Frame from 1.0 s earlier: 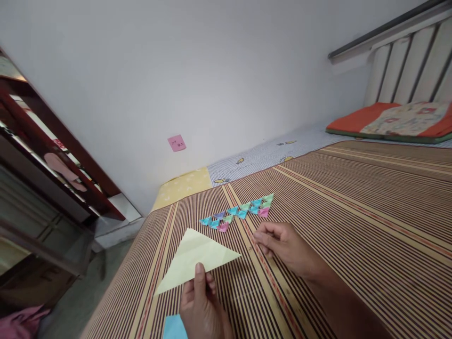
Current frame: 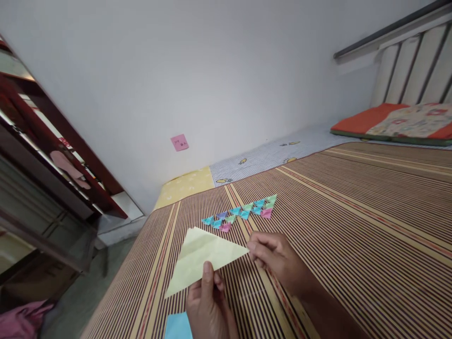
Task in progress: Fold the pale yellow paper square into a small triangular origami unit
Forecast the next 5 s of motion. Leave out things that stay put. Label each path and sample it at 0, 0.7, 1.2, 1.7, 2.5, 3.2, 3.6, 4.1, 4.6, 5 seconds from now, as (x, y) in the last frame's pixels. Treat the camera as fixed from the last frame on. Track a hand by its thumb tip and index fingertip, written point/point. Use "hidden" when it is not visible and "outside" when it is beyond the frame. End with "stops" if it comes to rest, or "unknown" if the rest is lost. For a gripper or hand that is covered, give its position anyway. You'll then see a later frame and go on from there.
pale yellow paper square: (201, 256) (245, 263) (243, 242) (239, 248) (228, 256) (237, 259) (236, 252) (241, 239) (239, 265) (241, 243)
left hand: (207, 261)/(209, 282) (246, 271)/(247, 283) (248, 265)/(227, 239) (227, 255)/(232, 272) (209, 262)/(211, 268) (212, 263)/(211, 257) (190, 263)/(198, 271) (209, 256)/(208, 251) (219, 262)/(214, 253) (193, 268)/(194, 261)
right hand: (249, 241)/(257, 262) (244, 247)/(256, 255) (249, 232)/(258, 240) (249, 236)/(254, 242) (264, 220)/(268, 232) (255, 235)/(261, 242) (258, 231)/(261, 236) (262, 224)/(263, 229) (257, 235)/(258, 241) (263, 223)/(261, 227)

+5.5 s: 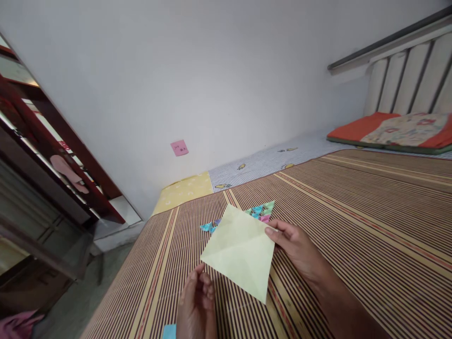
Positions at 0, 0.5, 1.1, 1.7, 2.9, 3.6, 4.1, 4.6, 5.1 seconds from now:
pale yellow paper square: (241, 250) (238, 270) (230, 258) (228, 251) (214, 259) (213, 265) (209, 264) (234, 247) (229, 251)
left hand: (196, 270)/(200, 267) (219, 273)/(215, 261) (202, 276)/(201, 274) (200, 272)/(207, 279) (225, 265)/(224, 265) (222, 266)/(223, 268) (219, 264)/(221, 269) (215, 268)/(223, 284) (235, 267)/(234, 272)
right hand: (263, 228)/(259, 229) (256, 237)/(254, 243) (258, 237)/(253, 239) (251, 253)/(254, 259) (244, 253)/(244, 238) (235, 250)/(237, 254) (245, 243)/(240, 243) (240, 245)/(239, 242) (236, 245)/(240, 254)

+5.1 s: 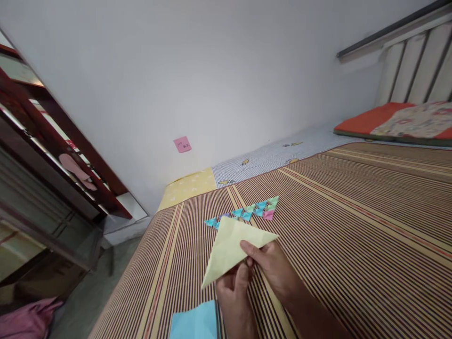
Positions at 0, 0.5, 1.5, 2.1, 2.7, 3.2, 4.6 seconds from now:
pale yellow paper square: (233, 245) (221, 254) (252, 257) (251, 252) (251, 253) (221, 254) (237, 249)
left hand: (239, 260)/(238, 265) (228, 261)/(241, 286) (232, 258)/(243, 273) unknown
right hand: (240, 239)/(244, 247) (239, 243)/(243, 254) (254, 242)/(261, 245) (257, 236)/(260, 242) (257, 237)/(262, 244) (253, 255)/(256, 256) (255, 233)/(250, 218)

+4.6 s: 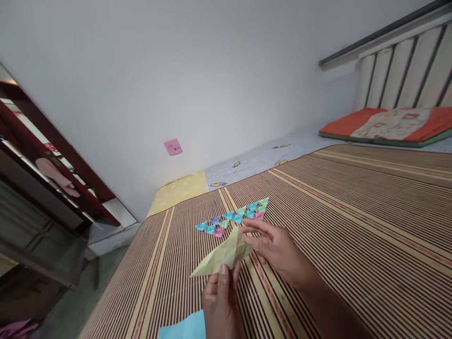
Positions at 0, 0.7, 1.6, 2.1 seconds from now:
pale yellow paper square: (226, 254) (242, 255) (243, 262) (216, 256)
left hand: (226, 261)/(228, 264) (236, 263)/(235, 265) (241, 264)/(240, 264) (221, 265)/(219, 272)
right hand: (243, 237)/(240, 222) (247, 237)/(256, 242) (244, 239)/(251, 243) (257, 224)/(250, 219)

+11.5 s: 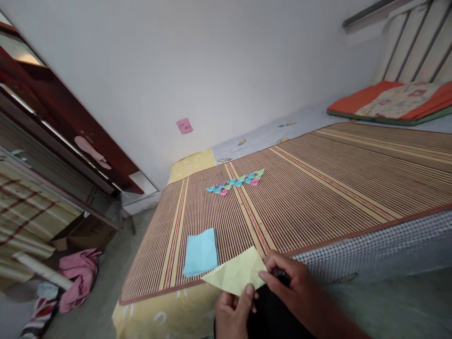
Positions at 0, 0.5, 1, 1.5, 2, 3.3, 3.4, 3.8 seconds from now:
pale yellow paper square: (238, 273) (241, 275) (241, 282) stops
left hand: (252, 282)/(251, 287) (254, 283)/(254, 300) (251, 278)/(250, 284) (249, 276)/(235, 261) (248, 278)/(234, 264) (248, 278)/(247, 280) (243, 276)/(240, 266) (250, 276)/(243, 266)
right hand: (263, 270)/(273, 284) (262, 265)/(269, 275) (261, 271)/(270, 281) (263, 267)/(263, 272) (266, 270)/(265, 275) (262, 271)/(270, 284) (262, 269)/(272, 284) (264, 269)/(274, 283)

